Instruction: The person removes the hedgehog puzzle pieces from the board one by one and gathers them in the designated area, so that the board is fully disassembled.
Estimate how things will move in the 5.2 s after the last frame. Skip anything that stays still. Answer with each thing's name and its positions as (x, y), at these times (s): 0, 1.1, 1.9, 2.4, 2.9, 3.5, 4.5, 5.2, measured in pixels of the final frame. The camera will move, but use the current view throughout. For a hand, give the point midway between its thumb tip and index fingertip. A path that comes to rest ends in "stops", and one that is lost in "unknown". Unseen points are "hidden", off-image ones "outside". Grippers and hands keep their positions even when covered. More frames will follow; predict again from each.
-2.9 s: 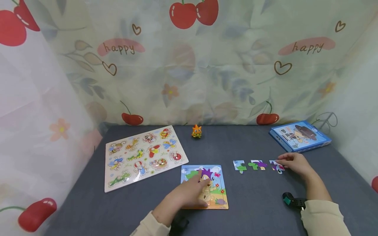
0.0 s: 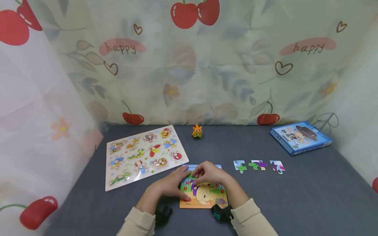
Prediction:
puzzle piece with red flowers and purple spikes: (190, 186) (190, 185) (194, 185) (208, 183) (223, 180) (236, 180) (244, 184) (245, 184)
right hand: (192, 179) (194, 177) (198, 177) (208, 173) (223, 171) (237, 173) (245, 176) (246, 178)

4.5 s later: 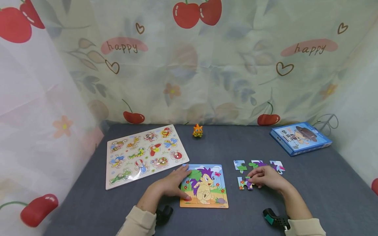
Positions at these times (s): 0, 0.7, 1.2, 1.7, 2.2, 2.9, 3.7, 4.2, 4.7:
right hand: (246, 176) (246, 177) (245, 179) (245, 180) (236, 173) (201, 174) stops

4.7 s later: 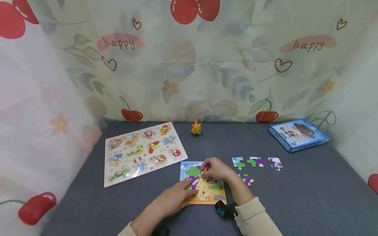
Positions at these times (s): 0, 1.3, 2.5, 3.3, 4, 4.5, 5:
puzzle piece with beige hedgehog body: (203, 182) (203, 180) (233, 177) (255, 178) (264, 180) stops
right hand: (201, 171) (203, 170) (230, 167) (251, 167) (260, 170) stops

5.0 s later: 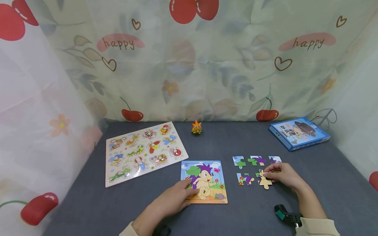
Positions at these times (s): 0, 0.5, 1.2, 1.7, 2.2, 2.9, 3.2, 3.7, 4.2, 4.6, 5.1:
puzzle piece with hedgehog snout and red flower: (216, 180) (216, 180) (216, 180) (216, 180) (216, 180) (216, 180) (216, 180) (215, 179) (216, 177) (225, 174) (243, 173)
right hand: (260, 171) (261, 172) (261, 172) (254, 167) (230, 166) (212, 174) (213, 175) (215, 175) (217, 170) (226, 167) (243, 167)

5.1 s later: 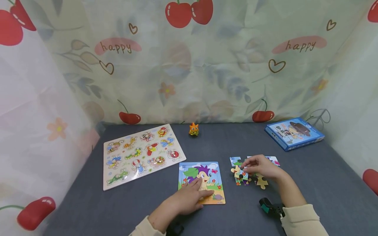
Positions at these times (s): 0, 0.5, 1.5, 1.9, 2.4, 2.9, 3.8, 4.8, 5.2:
puzzle piece with hedgehog snout and red flower: (240, 173) (257, 174) (280, 179) stops
right hand: (241, 167) (258, 167) (277, 170) (278, 173) (278, 177) (278, 176) (265, 168) (213, 169) (197, 175)

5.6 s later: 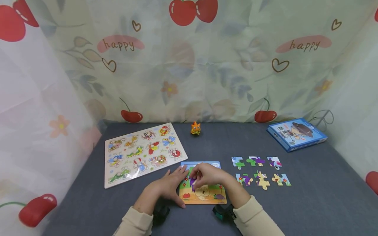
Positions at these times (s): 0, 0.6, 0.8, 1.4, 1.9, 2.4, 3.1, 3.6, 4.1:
orange corner puzzle piece with red spot: (189, 195) (189, 195) (189, 195) (189, 194) (188, 193) (188, 193) (214, 192) (235, 195) (246, 202)
right hand: (192, 181) (190, 185) (190, 184) (190, 183) (190, 181) (190, 182) (213, 179) (234, 184) (244, 189)

